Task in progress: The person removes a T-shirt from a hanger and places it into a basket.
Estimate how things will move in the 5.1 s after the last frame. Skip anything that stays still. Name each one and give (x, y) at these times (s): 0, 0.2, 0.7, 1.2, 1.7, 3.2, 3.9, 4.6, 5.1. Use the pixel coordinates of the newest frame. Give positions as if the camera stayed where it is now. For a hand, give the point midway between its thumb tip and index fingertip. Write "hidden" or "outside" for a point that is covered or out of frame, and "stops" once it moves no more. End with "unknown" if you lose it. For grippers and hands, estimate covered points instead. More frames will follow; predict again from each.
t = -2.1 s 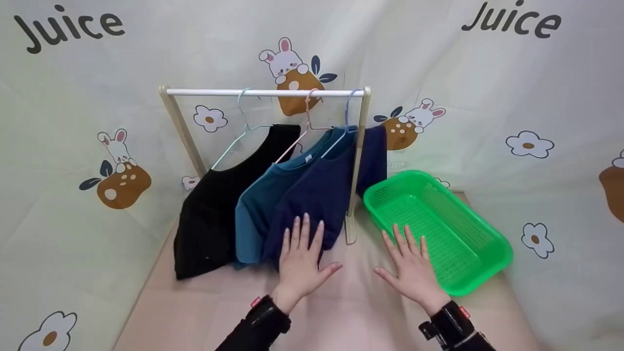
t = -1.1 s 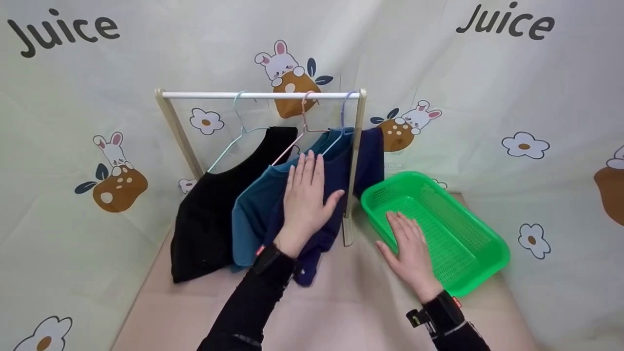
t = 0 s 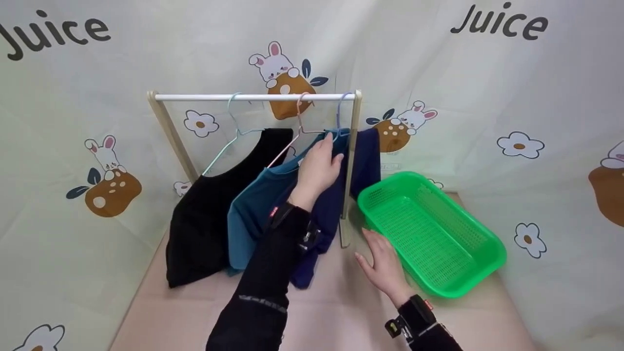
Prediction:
navy T-shirt: (329, 200) (328, 199) (316, 196) (306, 206) (295, 223) (305, 241) (305, 243) (311, 260) (321, 274)
blue hanger: (336, 139) (337, 139) (311, 134) (297, 157) (287, 185) (306, 217) (297, 215) (312, 225) (328, 241)
left hand: (332, 146) (329, 144) (303, 138) (289, 163) (279, 190) (297, 219) (286, 216) (299, 221) (322, 232)
right hand: (356, 244) (354, 244) (360, 232) (366, 228) (365, 231) (378, 224) (402, 229) (400, 231) (388, 246)

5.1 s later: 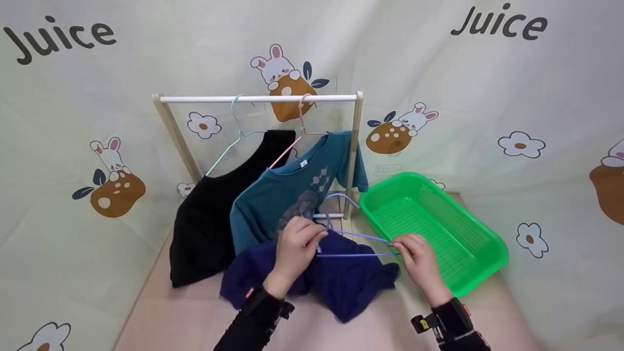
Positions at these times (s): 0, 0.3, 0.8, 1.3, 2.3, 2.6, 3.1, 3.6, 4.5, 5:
blue hanger: (330, 241) (346, 236) (387, 241) (402, 231) (355, 223) (330, 201) (284, 174) (274, 161) (325, 152) (330, 151)
left hand: (323, 232) (315, 228) (308, 240) (296, 233) (279, 233) (252, 222) (215, 218) (213, 214) (271, 186) (272, 188)
right hand: (389, 246) (403, 246) (440, 247) (459, 248) (428, 229) (432, 227) (428, 230) (426, 232) (382, 247) (354, 261)

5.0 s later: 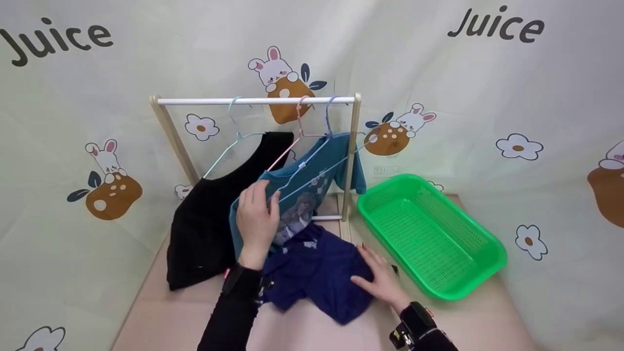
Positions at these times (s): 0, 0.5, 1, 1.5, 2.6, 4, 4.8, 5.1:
navy T-shirt: (317, 273) (317, 273) (313, 273) (311, 274) (383, 213) (419, 228) (423, 223) (423, 223)
left hand: (270, 190) (281, 203) (281, 226) (275, 239) (256, 239) (251, 207) (275, 170) (286, 160)
right hand: (352, 264) (330, 276) (325, 286) (333, 289) (425, 172) (434, 198) unknown

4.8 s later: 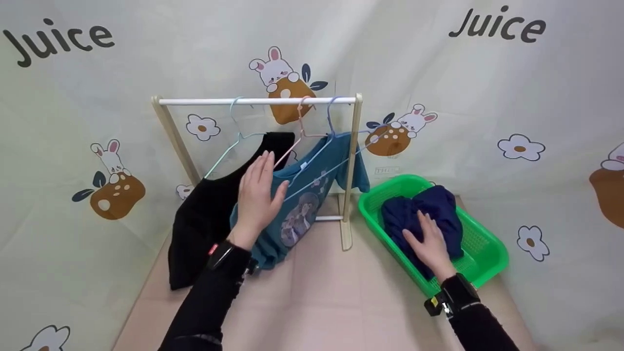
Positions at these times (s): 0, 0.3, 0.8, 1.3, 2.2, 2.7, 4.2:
teal T-shirt: (294, 203) (294, 203) (294, 203) (299, 198) (282, 215) (283, 225) (301, 238)
pink hanger: (296, 144) (296, 144) (296, 144) (296, 143) (278, 172) (272, 200) (311, 241)
left hand: (276, 170) (287, 161) (294, 154) (289, 149) (262, 183) (261, 210) (296, 246)

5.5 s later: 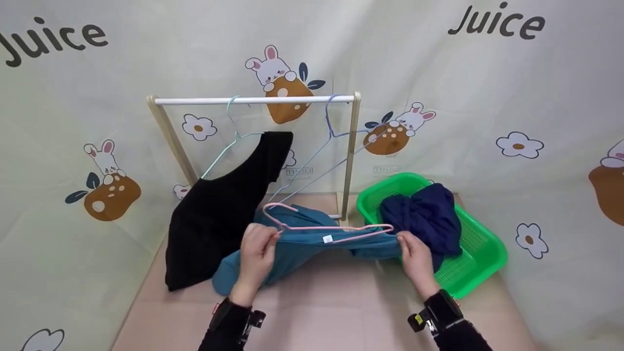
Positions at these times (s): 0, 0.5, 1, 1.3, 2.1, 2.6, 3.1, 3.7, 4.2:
teal T-shirt: (302, 244) (310, 258) (310, 257) (307, 257) stops
pink hanger: (293, 232) (312, 246) (325, 246) (341, 240) (372, 229) (355, 236) (341, 230) (272, 192) (242, 176)
left hand: (277, 237) (298, 244) (298, 240) (288, 244) (270, 236) (282, 241) (263, 242) (205, 236) (186, 234)
right hand: (392, 240) (372, 245) (379, 249) (395, 244) (427, 243) (411, 244) (407, 229) (403, 235) (396, 239)

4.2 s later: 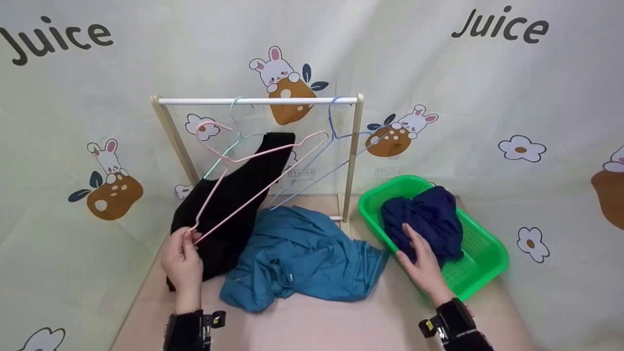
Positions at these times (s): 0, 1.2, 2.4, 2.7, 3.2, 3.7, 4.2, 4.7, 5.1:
teal T-shirt: (302, 258) (302, 258) (302, 258) (303, 258) (304, 256) (321, 251) (389, 217) (440, 176) (450, 210)
pink hanger: (244, 176) (285, 154) stops
left hand: (188, 234) (233, 190) (242, 217) (250, 225) (255, 241) (251, 239) (227, 220) (215, 211) (210, 210)
right hand: (398, 241) (352, 260) (323, 280) (326, 287) (346, 266) (376, 224) (435, 170) (508, 133) (501, 174)

